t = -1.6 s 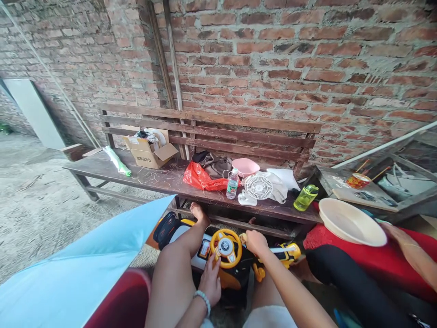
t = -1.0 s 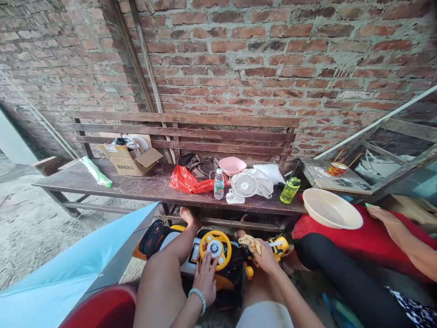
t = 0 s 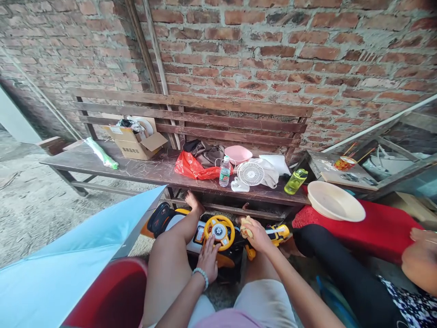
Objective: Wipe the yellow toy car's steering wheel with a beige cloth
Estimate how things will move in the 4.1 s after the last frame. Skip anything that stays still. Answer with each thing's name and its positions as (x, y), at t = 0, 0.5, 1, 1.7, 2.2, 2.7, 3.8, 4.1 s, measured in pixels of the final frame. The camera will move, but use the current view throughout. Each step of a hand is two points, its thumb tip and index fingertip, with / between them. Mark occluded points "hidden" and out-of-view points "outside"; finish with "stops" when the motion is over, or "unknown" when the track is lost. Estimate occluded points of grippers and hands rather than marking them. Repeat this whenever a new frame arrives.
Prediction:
beige cloth: (246, 228) (261, 226) (248, 222) (261, 228) (258, 230) (254, 234) (248, 250) (240, 208)
right hand: (250, 234)/(242, 225) (266, 231)/(261, 226) (252, 231)/(246, 223) (264, 232)/(262, 227) (263, 237)/(257, 227) (258, 241)/(252, 232) (229, 260)/(227, 258) (242, 216)/(240, 206)

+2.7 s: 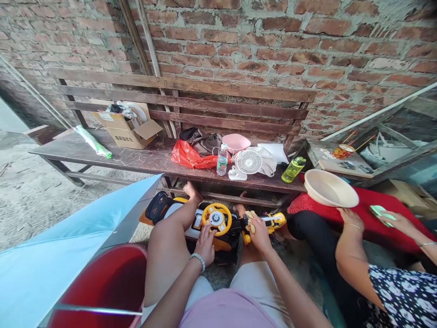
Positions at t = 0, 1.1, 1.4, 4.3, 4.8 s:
beige cloth: (251, 221) (244, 236) (236, 197) (225, 249) (226, 246)
right hand: (254, 228)/(248, 219) (226, 245)/(224, 244) (239, 204)/(237, 195) (227, 234)/(230, 229) (228, 249)/(235, 235)

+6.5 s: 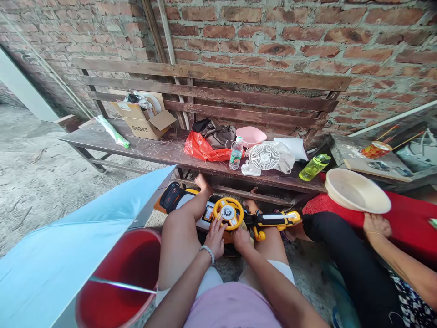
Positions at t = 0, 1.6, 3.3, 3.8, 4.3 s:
beige cloth: (249, 239) (240, 224) (233, 242) (213, 199) (228, 225)
left hand: (220, 243)/(227, 226) (221, 242)/(228, 226) (217, 229)/(214, 216) (207, 226)/(211, 224) (206, 222)/(210, 219)
right hand: (233, 232)/(231, 227) (238, 219)/(239, 215) (226, 229)/(227, 228) (215, 204)/(213, 201) (215, 239)/(214, 239)

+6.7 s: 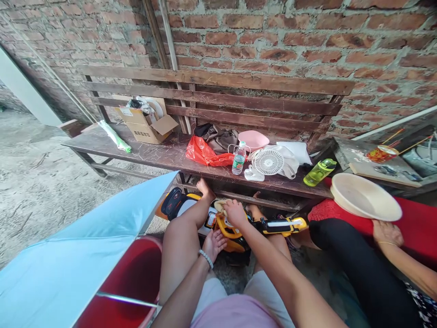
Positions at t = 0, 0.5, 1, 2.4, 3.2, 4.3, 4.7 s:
beige cloth: (221, 207) (235, 231) (216, 201) (214, 228) (235, 228) (232, 206) (236, 229)
right hand: (226, 211)/(223, 209) (236, 239)/(233, 236) (218, 212)/(215, 207) (217, 228)/(212, 224) (239, 236)/(237, 235) (237, 212)/(235, 210) (241, 236)/(238, 234)

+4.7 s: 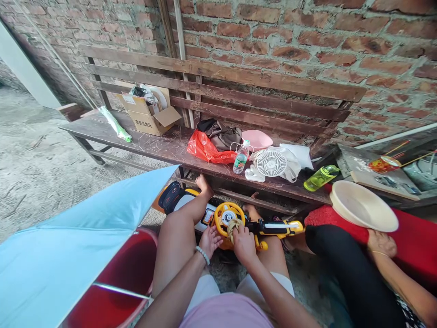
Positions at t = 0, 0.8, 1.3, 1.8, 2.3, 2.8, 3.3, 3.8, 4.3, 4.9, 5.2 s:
beige cloth: (233, 228) (217, 213) (228, 238) (210, 224) (210, 216) (241, 213) (222, 237) (218, 211) (227, 238) (235, 214) (234, 225)
right hand: (237, 235)/(234, 233) (217, 223)/(213, 216) (236, 251)/(226, 241) (217, 238)/(210, 226) (215, 220)/(211, 215) (242, 224)/(237, 219) (228, 243)/(221, 234) (217, 220)/(213, 214) (234, 242)/(227, 238) (237, 223)/(235, 217) (236, 237)/(233, 232)

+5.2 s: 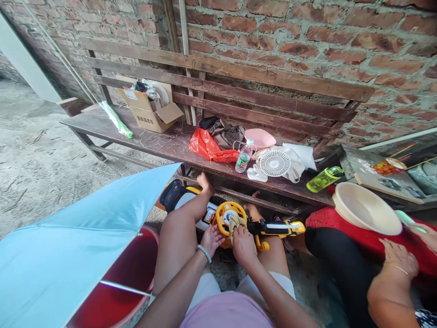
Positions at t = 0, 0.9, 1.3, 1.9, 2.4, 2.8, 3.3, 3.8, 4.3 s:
beige cloth: (235, 224) (218, 224) (232, 225) (240, 218) (230, 219) (224, 212) (229, 216) (241, 214) (234, 252)
left hand: (211, 224)/(219, 223) (210, 224)/(218, 220) (217, 227)/(213, 218) (227, 246)/(226, 225) (226, 245)/(224, 224) (220, 242)/(212, 216) (218, 244)/(221, 221) (217, 242)/(222, 220) (218, 240)/(222, 219)
right hand: (237, 236)/(234, 231) (221, 236)/(216, 230) (239, 233)/(231, 222) (238, 229)/(240, 225) (234, 232)/(229, 220) (224, 226)/(218, 215) (234, 223)/(227, 214) (239, 220)/(238, 215) (230, 248)/(228, 242)

